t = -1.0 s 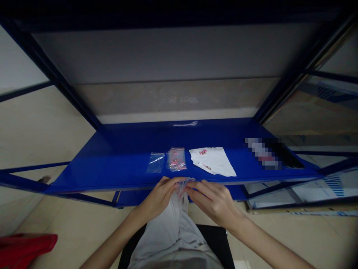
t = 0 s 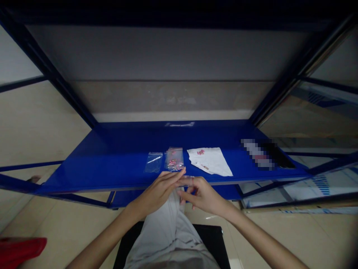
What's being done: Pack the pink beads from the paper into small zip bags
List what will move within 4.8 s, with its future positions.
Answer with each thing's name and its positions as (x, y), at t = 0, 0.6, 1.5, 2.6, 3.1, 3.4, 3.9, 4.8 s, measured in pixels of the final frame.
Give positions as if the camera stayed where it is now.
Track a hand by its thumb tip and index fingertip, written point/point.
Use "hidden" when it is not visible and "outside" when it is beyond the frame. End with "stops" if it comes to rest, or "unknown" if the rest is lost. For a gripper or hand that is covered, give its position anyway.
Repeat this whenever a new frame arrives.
small clear zip bag: (181, 185) (173, 183) (170, 185) (177, 180) (176, 180) (177, 182) (177, 186) (176, 175)
left hand: (178, 187)/(186, 170) (180, 185)/(183, 176) (182, 182)/(184, 177) (182, 178)/(186, 178) (182, 178)/(187, 176) (190, 183)/(190, 179) (190, 183)/(190, 184) (180, 174)/(182, 178)
right hand: (178, 194)/(171, 187) (195, 178)/(189, 172) (201, 155)/(200, 154) (183, 176)/(181, 175) (183, 179)/(181, 178) (188, 173)/(185, 172) (192, 178)/(188, 177) (184, 180)/(182, 179)

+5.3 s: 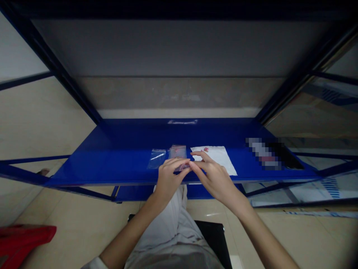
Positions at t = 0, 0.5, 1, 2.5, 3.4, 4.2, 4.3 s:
left hand: (189, 166)/(192, 161) (185, 159)/(187, 161) (184, 169)/(181, 165) (186, 167)/(190, 164) (183, 169)/(182, 165) (182, 166)/(179, 162) (182, 167)/(179, 162)
right hand: (192, 165)/(187, 167) (212, 148)/(209, 148) (208, 163)/(207, 164) (189, 168)/(187, 168) (213, 159)/(210, 159) (203, 151)/(204, 153) (204, 152)/(204, 153)

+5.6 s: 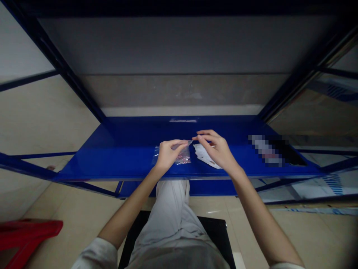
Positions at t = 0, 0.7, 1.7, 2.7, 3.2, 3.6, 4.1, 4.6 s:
left hand: (187, 144)/(189, 142) (184, 144)/(182, 141) (188, 153)/(191, 151) (190, 146)/(195, 148) (190, 144)/(196, 150) (184, 147)/(185, 147) (183, 150)/(183, 144) (189, 152)/(188, 148)
right hand: (199, 138)/(193, 140) (207, 148)/(205, 147) (195, 152)/(193, 150) (192, 157)/(187, 153) (191, 158)/(188, 156) (221, 135)/(216, 134) (214, 147)/(210, 146) (212, 145)/(210, 145)

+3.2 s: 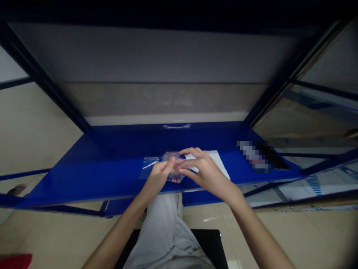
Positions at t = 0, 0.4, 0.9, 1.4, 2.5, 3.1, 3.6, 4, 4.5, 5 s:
small clear zip bag: (175, 170) (169, 166) (167, 166) (170, 172) (169, 171) stops
left hand: (178, 156)/(185, 162) (173, 159)/(174, 159) (171, 163)/(172, 156) (177, 165)/(177, 160) (173, 161)/(174, 161) (168, 159)/(168, 160) (162, 159)/(163, 158) (169, 157)/(169, 158) (165, 157)/(166, 157) (168, 158)/(169, 158)
right hand: (180, 171)/(177, 169) (210, 144)/(205, 143) (205, 154)/(201, 154) (202, 153)/(201, 152) (196, 159)/(195, 158) (202, 157)/(202, 157) (204, 159)/(204, 159) (200, 159)/(199, 158) (203, 157)/(203, 156) (204, 159)/(204, 159)

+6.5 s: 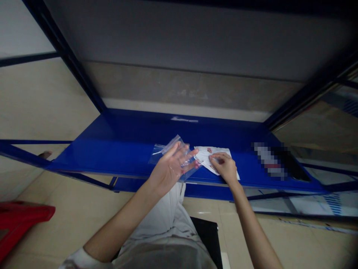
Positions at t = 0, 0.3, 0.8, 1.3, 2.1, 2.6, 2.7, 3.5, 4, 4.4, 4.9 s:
small clear zip bag: (181, 158) (179, 154) (179, 156) (180, 157) (182, 158) (180, 158) (179, 165) (186, 168) (183, 163) (186, 168) (185, 161)
small gold bead piece: (212, 167) (212, 167) (212, 167) (212, 167) (212, 167) (213, 167) (212, 167) (199, 171) (190, 176) (184, 179) hidden
left hand: (179, 144)/(182, 146) (181, 143)/(183, 144) (189, 157)/(185, 160) (187, 158)/(189, 152) (188, 157)/(190, 158) (186, 157)/(185, 159) (183, 154)/(185, 157) (193, 168)/(193, 168) (191, 164)/(193, 161) (184, 158)/(187, 166) (186, 154)/(190, 156)
right hand: (211, 158)/(211, 157) (212, 156)/(212, 156) (200, 158)/(198, 156) (199, 153)/(194, 152) (215, 169)/(213, 168) (214, 168)/(214, 168) (214, 168)/(214, 168) (202, 171)/(201, 169) (199, 162)/(194, 154) (197, 162)/(195, 159) (194, 153)/(191, 155)

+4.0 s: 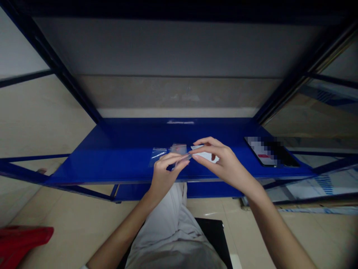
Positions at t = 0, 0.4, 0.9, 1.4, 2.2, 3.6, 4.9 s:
small clear zip bag: (181, 161) (184, 165) (183, 159) (184, 159) (184, 161) (188, 170) (181, 153)
left hand: (188, 161)/(190, 159) (181, 156)/(184, 163) (183, 152)/(187, 155) (182, 154)/(187, 157) (184, 158)/(190, 162) (188, 161)/(189, 167) (166, 154)/(162, 148)
right hand: (194, 158)/(189, 151) (193, 158)/(191, 157) (190, 151)/(188, 153) (190, 151)/(189, 156) (190, 157)/(189, 159) (193, 158)/(192, 162) (183, 141)/(183, 143)

